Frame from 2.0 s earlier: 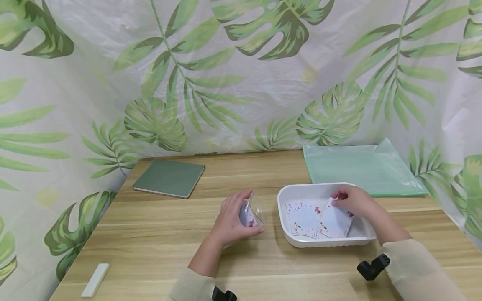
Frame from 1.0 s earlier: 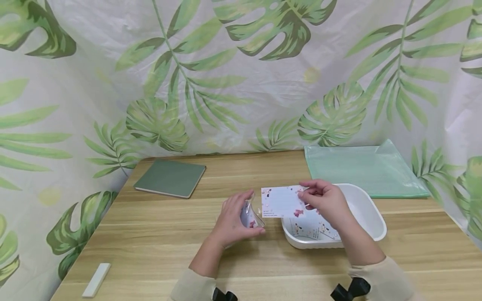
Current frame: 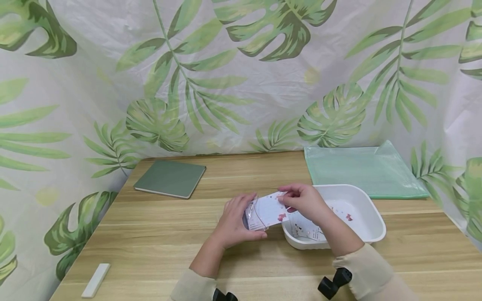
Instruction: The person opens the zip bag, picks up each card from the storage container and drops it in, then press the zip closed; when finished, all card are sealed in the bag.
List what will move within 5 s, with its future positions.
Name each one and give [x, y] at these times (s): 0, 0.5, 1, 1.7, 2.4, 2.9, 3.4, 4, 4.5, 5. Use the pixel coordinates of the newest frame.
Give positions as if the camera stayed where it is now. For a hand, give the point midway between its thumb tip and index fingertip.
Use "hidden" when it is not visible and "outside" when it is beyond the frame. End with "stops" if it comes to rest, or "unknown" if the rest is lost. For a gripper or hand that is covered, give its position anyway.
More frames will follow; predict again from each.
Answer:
white floral card: [267, 211] [252, 219] [249, 218] [249, 218] [249, 218] [249, 218] [249, 218] [248, 218] hidden hidden
white floral card: [340, 217] [340, 217] [340, 217] [331, 222] [327, 220] [331, 220] [324, 197] [281, 203] [271, 210] [259, 214]
right hand: [269, 194] [266, 195] [294, 187] [322, 212] [323, 216] [322, 207] [323, 185] [289, 195] [276, 196] [258, 204]

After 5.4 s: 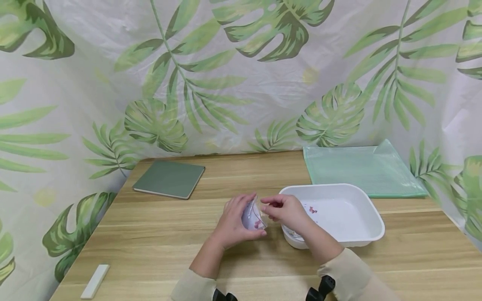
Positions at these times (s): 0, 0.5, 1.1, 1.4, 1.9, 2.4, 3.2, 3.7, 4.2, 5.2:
white floral card: [308, 213] [308, 213] [303, 221] [302, 221] [302, 219] [299, 207] [279, 203] [273, 206] [259, 209] [249, 216]
right hand: [255, 203] [289, 194] [293, 208] [294, 210] [297, 203] [301, 191] [288, 193] [283, 197] [270, 204] [256, 210]

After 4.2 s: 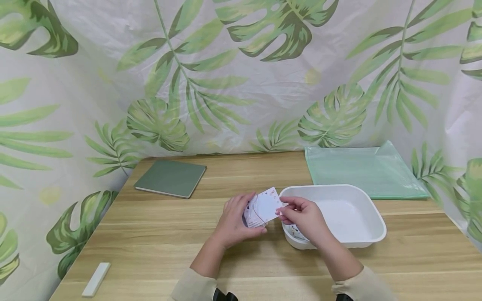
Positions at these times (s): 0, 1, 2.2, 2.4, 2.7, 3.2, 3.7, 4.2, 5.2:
white floral card: [264, 208] [253, 214] [253, 214] [252, 214] [253, 214] [253, 214] [252, 214] [253, 214] hidden
white floral card: [297, 232] [297, 232] [304, 220] [304, 220] [303, 220] [304, 218] [303, 213] [293, 195] [270, 206]
right hand: [271, 204] [258, 210] [297, 212] [297, 213] [297, 212] [299, 204] [300, 199] [302, 187] [277, 198]

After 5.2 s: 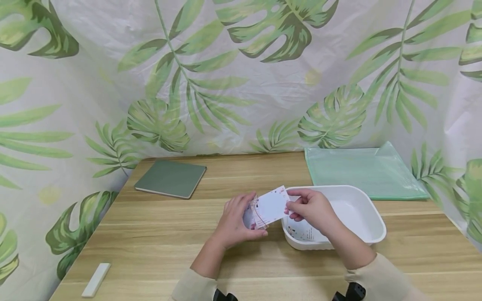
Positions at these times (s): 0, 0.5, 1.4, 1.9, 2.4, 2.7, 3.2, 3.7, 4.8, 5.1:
white floral card: [270, 207] [260, 210] [252, 215] stops
white floral card: [300, 230] [300, 230] [300, 230] [300, 230] [301, 222] [300, 222] [301, 222] [302, 219] [280, 206] [279, 206]
right hand: [277, 198] [266, 206] [252, 214] [271, 199] [292, 208] [292, 212] [293, 211] [299, 203] [292, 199] [289, 199]

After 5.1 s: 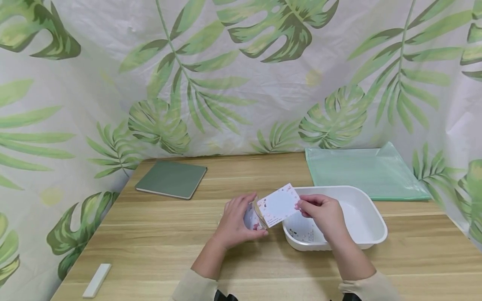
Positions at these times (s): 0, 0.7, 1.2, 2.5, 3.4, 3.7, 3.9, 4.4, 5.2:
white floral card: [279, 206] [269, 207] [260, 211] [252, 216] [251, 216] [252, 216] stops
white floral card: [300, 228] [300, 228] [300, 228] [300, 228] [301, 223] [301, 224] [301, 222] [302, 218] [276, 205]
right hand: [290, 199] [279, 201] [268, 212] [285, 201] [290, 216] [291, 215] [291, 211] [296, 201] [287, 191]

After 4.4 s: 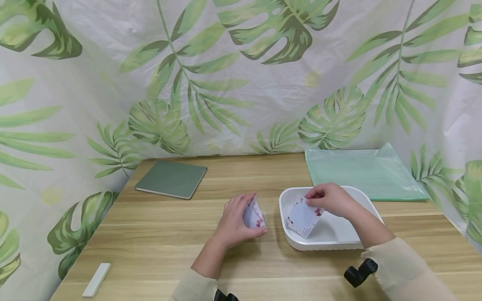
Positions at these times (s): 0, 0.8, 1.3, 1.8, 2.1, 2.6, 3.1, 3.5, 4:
white floral card: [304, 217] [279, 203] [274, 207] [273, 206] [264, 210] [257, 214] [254, 217] [252, 217] [253, 213]
right hand: [296, 201] [287, 191] [282, 194] [278, 194] [268, 197] [256, 204] [248, 207] [254, 202] [252, 204]

